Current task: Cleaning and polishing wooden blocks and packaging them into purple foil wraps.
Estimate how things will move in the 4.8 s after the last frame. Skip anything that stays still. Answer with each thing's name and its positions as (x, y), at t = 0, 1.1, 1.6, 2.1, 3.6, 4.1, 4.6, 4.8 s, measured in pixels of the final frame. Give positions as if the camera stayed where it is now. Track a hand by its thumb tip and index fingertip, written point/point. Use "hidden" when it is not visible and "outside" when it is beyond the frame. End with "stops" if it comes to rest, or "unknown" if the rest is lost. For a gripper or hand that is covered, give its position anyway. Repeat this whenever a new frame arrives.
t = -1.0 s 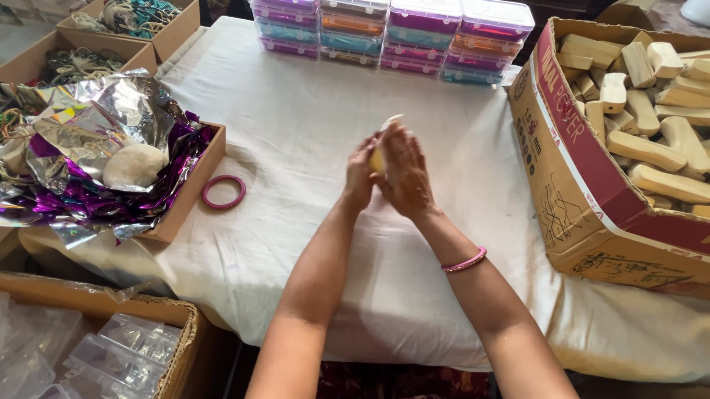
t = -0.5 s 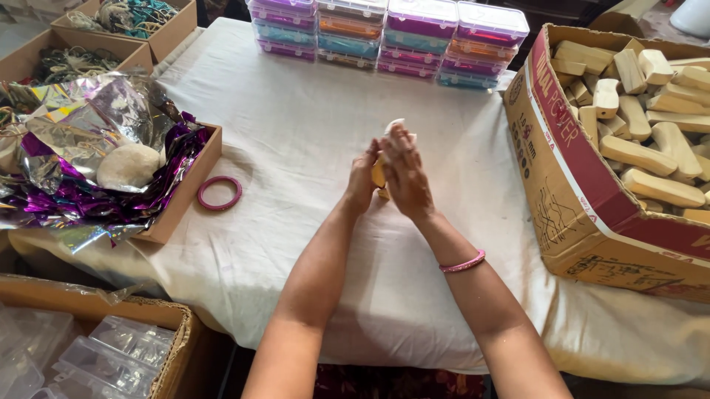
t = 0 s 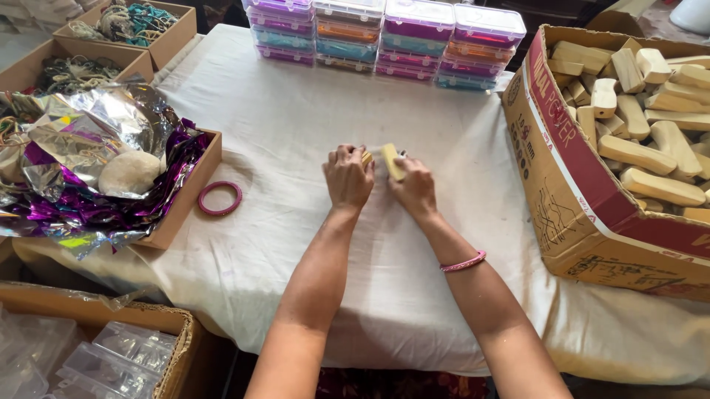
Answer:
pale wooden block: (365, 162) (356, 171) (371, 162) (384, 169) (382, 180) (378, 175) (389, 176) hidden
small white polishing cloth: (402, 155) (421, 132) (395, 156) (393, 126) (379, 162) (386, 160) (428, 151) (377, 183)
left hand: (370, 166)/(360, 151) (398, 159)/(407, 147) (373, 169)/(366, 144) (377, 152)/(386, 137) (380, 168)/(356, 155) (389, 187)/(371, 162) (392, 189)/(379, 149) (374, 177)/(375, 164)
right hand: (392, 176)/(397, 158) (401, 157)/(423, 127) (395, 172)/(397, 162) (377, 177)/(391, 136) (380, 190)/(378, 163) (393, 173)/(398, 168) (447, 154)/(437, 149) (390, 173)/(386, 163)

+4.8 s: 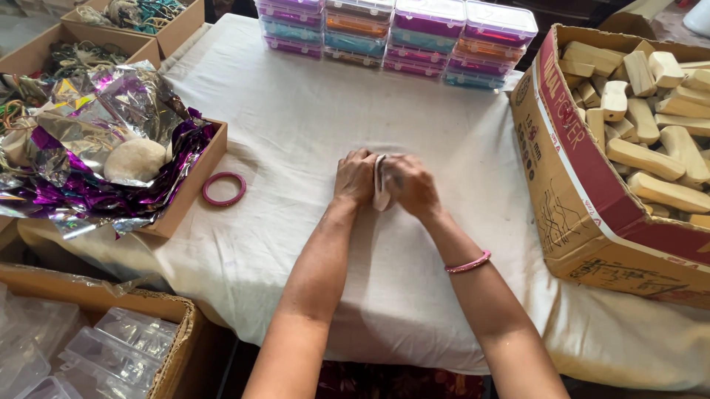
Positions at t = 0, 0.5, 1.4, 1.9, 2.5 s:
small white polishing cloth: (382, 181) (382, 161) (397, 129) (404, 129) (402, 158)
left hand: (378, 174)/(380, 161) (374, 171)/(380, 140) (372, 149)/(393, 146) (376, 149)/(395, 144) (392, 178)/(380, 136)
right hand: (395, 170)/(391, 160) (386, 178)/(380, 164) (375, 172)/(394, 132) (389, 161)/(397, 132) (406, 165)/(401, 156)

